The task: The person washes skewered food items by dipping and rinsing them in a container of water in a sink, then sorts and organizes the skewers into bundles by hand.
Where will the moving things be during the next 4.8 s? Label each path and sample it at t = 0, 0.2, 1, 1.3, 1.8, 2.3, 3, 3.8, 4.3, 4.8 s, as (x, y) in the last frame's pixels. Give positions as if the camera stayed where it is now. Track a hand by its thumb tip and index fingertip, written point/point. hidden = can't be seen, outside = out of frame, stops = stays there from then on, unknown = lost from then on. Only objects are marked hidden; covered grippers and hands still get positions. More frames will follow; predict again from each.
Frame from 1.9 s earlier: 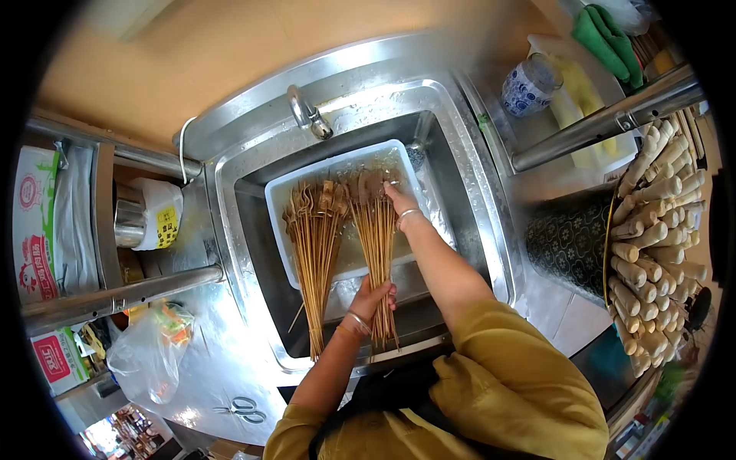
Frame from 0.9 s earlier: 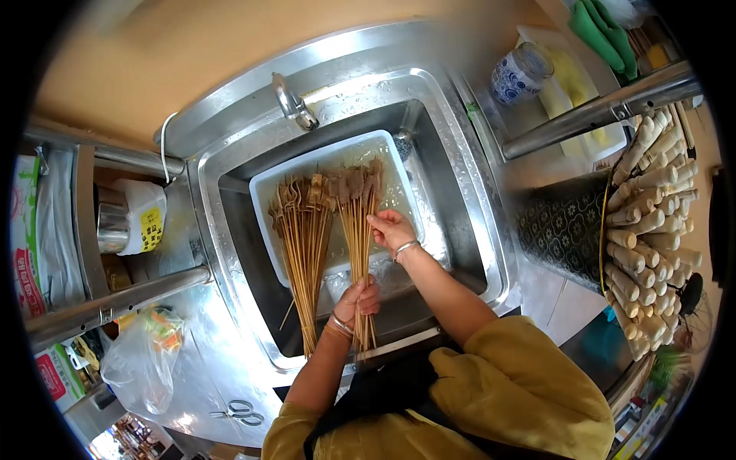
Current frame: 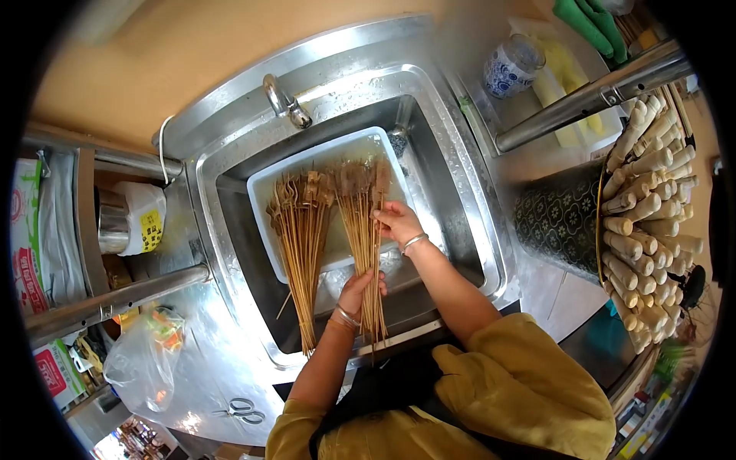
left hand: (370, 269)/(378, 266) (369, 271)/(376, 267) (371, 270)/(375, 267) (377, 269)/(379, 266) (371, 272)/(377, 267) (373, 283)/(369, 265) (356, 273)/(364, 259) stops
right hand: (375, 211)/(377, 211) (380, 209)/(381, 209) (368, 190)/(369, 192) (364, 213)/(376, 206) (359, 195)/(364, 193) (358, 172)/(364, 175) (365, 183)/(364, 185) (350, 195)/(358, 180) (358, 185)/(367, 177) (360, 185)/(364, 182)

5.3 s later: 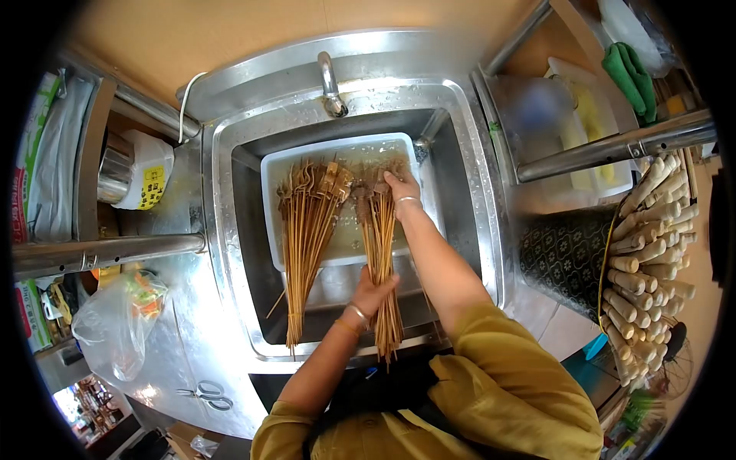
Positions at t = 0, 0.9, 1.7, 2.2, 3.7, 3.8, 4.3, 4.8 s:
bundle of bamboo skewers with flat brown meat slices: (378, 238) (378, 240) (377, 240) (376, 236) (340, 244) (327, 248) (295, 297) (266, 282)
left hand: (395, 278)/(381, 268) (394, 273)/(394, 263) (392, 269)/(380, 259) (392, 271)/(398, 272) (333, 350)/(340, 330) (323, 366)/(330, 344) (314, 383)/(321, 355) (300, 384)/(315, 350)
right hand: (385, 170)/(389, 167) (379, 187)/(388, 177) (377, 187)/(390, 178) (388, 186)/(403, 174) (430, 199)/(410, 189) (441, 190)/(423, 163) (475, 75)/(444, 48) (414, 37)/(430, 24)

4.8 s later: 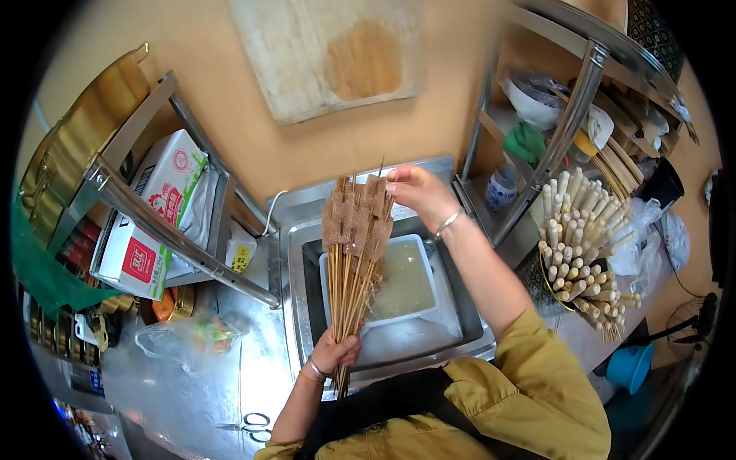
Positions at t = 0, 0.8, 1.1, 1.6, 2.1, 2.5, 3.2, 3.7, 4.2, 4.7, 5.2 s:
bundle of bamboo skewers with flat brown meat slices: (351, 260) (348, 267) (350, 269) (350, 262) (351, 262) (349, 263) (357, 260) (343, 261) (307, 258) (334, 248) (323, 244)
left hand: (354, 337)/(363, 327) (347, 316)/(349, 319) (346, 321)/(349, 324) (347, 319)/(355, 318) (347, 318)/(359, 316) (349, 316)/(354, 319) (356, 319)/(355, 318) (345, 316)/(345, 313) (323, 307)/(324, 304) (350, 304)/(350, 297) (342, 301)/(347, 297)
right hand: (388, 186)/(393, 179) (371, 261)/(374, 260) (382, 244)/(382, 247) (369, 264)/(366, 262) (379, 243)/(381, 242) (387, 243)/(387, 243) (380, 241)/(384, 242) (379, 247)/(379, 248) (454, 208)/(450, 209) (353, 259)/(356, 258) (364, 260)/(367, 263)

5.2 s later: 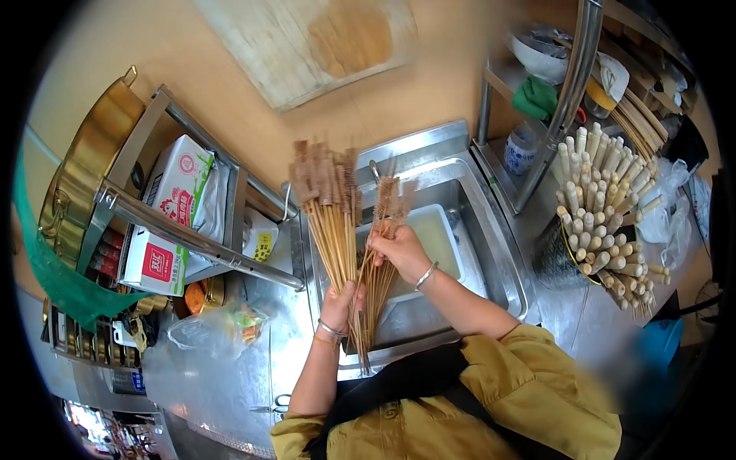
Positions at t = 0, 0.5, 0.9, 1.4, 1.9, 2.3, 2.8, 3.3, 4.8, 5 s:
bundle of bamboo skewers with flat brown meat slices: (330, 224) (349, 239) (337, 236) (336, 232) (328, 224) (337, 215) (340, 219) (331, 222) (359, 224) (365, 224)
left hand: (353, 281)/(358, 276) (360, 297)/(361, 295) (353, 292)/(357, 289) (351, 286)/(353, 285) (339, 281)/(348, 275) (352, 267)/(361, 261) (356, 274)/(362, 270) (350, 272)/(356, 271) (367, 282)/(370, 279) (367, 279)/(368, 283)
right hand: (370, 238)/(373, 240) (375, 217)/(377, 216) (378, 218)/(380, 220) (406, 206)/(400, 217) (400, 190)/(395, 203) (368, 224)/(370, 223) (368, 214)/(372, 216) (358, 228)/(358, 229) (379, 212)/(374, 217) (387, 215)/(375, 214)

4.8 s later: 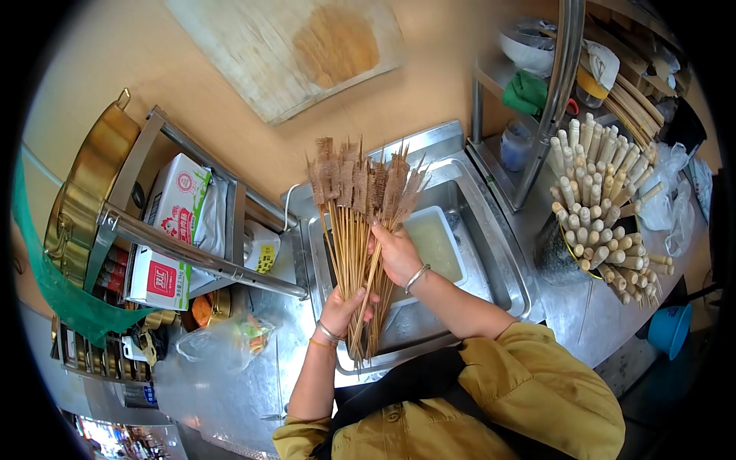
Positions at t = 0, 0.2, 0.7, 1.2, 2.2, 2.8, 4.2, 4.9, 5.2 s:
bundle of bamboo skewers with flat brown meat slices: (354, 232) (360, 232) (358, 234) (357, 235) (352, 217) (358, 223) (336, 230) (334, 232) (324, 238)
left hand: (365, 289)/(368, 286) (365, 286)/(367, 290) (362, 282)/(365, 291) (363, 286)/(366, 286) (364, 268)/(366, 274) (369, 277)/(366, 274) (358, 272)/(362, 272) (362, 276)/(358, 274) (353, 273)/(352, 271)

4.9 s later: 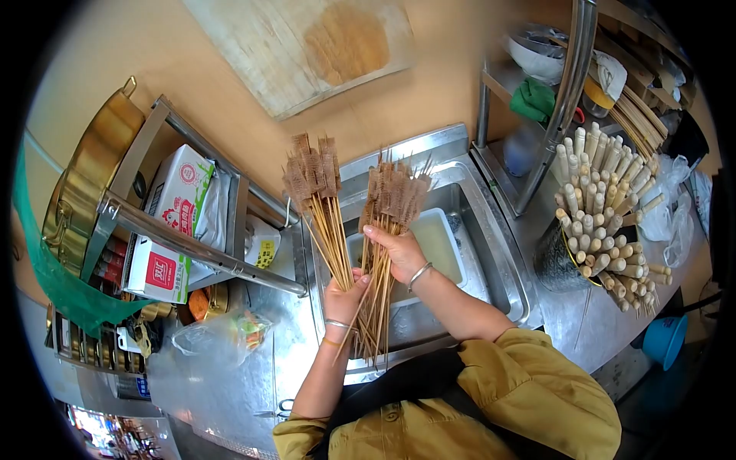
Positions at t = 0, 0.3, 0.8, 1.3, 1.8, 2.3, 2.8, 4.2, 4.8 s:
bundle of bamboo skewers with flat brown meat slices: (338, 230) (327, 236) (348, 229) (371, 225) (377, 225) (369, 229) stops
left hand: (364, 276)/(360, 273) (356, 271)/(354, 270) (362, 260)/(359, 259) (370, 283)/(371, 281) (367, 282)/(361, 277) (353, 282)/(364, 286) (358, 282)/(362, 276) (358, 279)/(366, 282) (362, 285)/(371, 286)
right hand: (368, 226)/(372, 222) (371, 228)/(375, 223) (361, 241)/(361, 236) (385, 212)/(385, 221) (381, 211)/(386, 209) (385, 217)/(385, 215) (382, 220)/(385, 218) (380, 223)/(380, 224) (374, 224)/(370, 223)

